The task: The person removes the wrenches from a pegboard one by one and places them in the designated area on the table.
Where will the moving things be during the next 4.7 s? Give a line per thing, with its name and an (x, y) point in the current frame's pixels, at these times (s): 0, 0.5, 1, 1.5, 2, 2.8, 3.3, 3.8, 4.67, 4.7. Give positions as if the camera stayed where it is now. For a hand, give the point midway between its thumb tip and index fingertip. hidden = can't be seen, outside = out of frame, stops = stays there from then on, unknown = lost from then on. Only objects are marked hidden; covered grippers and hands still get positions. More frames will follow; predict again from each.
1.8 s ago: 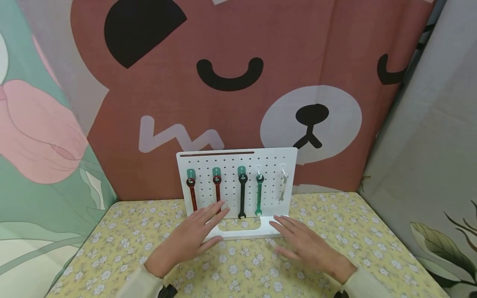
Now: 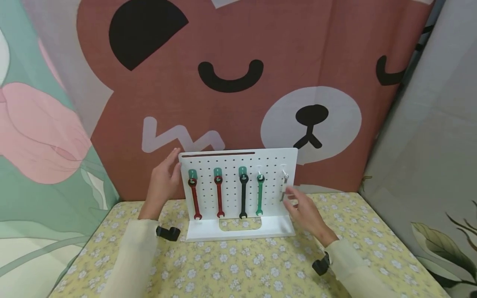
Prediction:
small silver wrench: (284, 189) (284, 190) (284, 192) (285, 195) (286, 196) (302, 197) (310, 213) (307, 226) (305, 229) (305, 229)
right hand: (286, 194) (283, 197) (285, 195) (287, 196) (288, 198) (305, 199) (312, 212) (309, 226) (308, 232) (308, 232)

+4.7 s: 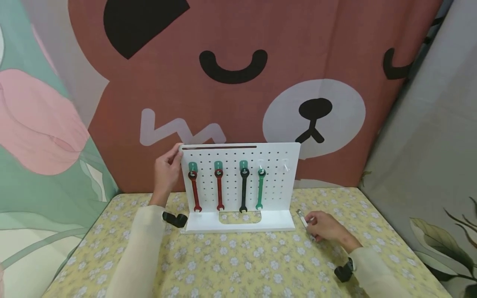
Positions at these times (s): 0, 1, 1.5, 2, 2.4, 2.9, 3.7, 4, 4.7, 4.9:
green wrench: (260, 190) (260, 190) (260, 190) (261, 193) (261, 196) (262, 199) (269, 200) (280, 205) (304, 216) (306, 218)
right hand: (308, 226) (290, 199) (269, 194) (261, 199) (262, 199) (264, 198) (271, 199) (281, 203) (304, 213) (307, 214)

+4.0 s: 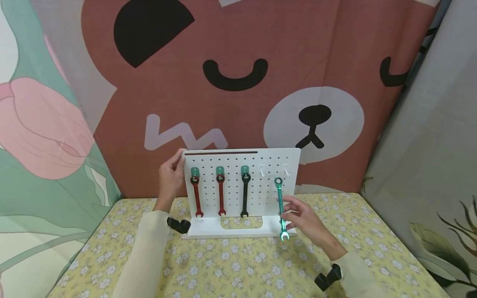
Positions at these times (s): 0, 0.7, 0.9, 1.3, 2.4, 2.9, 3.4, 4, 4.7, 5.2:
green wrench: (281, 209) (305, 220) (307, 222) (316, 226) (320, 231) stops
right hand: (282, 207) (305, 217) (308, 219) (316, 222) (320, 230) (320, 231) (317, 224) (278, 208) (249, 201) (245, 204)

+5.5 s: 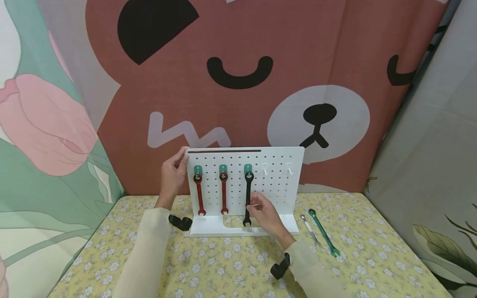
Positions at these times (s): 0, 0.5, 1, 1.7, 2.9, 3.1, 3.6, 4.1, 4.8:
black wrench: (248, 199) (250, 204) (250, 205) (254, 203) (302, 230) (311, 230) (327, 231) (335, 232) (335, 232)
right hand: (248, 204) (250, 206) (251, 207) (255, 206) (303, 229) (311, 229) (328, 227) (336, 228) (335, 228)

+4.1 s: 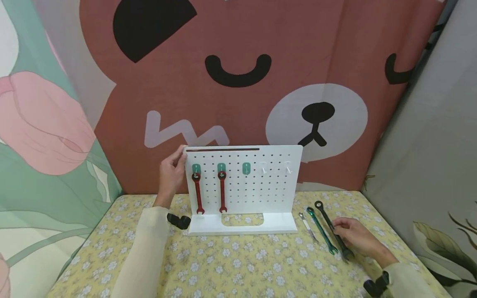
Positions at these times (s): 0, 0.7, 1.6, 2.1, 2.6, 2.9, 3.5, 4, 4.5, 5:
red wrench: (222, 192) (222, 192) (222, 192) (222, 192) (222, 192) (222, 192) (222, 192) (222, 193) (223, 198) (222, 202)
right hand: (334, 227) (334, 226) (331, 222) (303, 216) (268, 212) (249, 205) (229, 197) (223, 196) (222, 200) (222, 200)

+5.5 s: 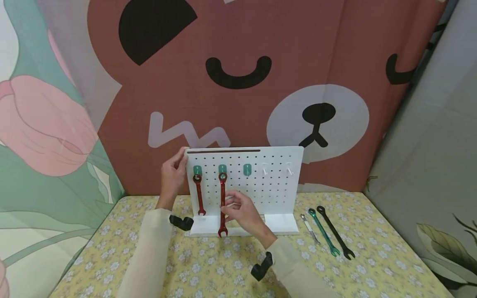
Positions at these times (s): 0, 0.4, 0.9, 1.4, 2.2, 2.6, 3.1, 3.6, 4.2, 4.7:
red wrench: (223, 205) (222, 207) (224, 206) (255, 218) (323, 226) (340, 226) (349, 231) stops
right hand: (223, 202) (222, 203) (224, 202) (253, 215) (323, 217) (339, 217) (348, 223) (347, 224) (347, 228) (348, 229)

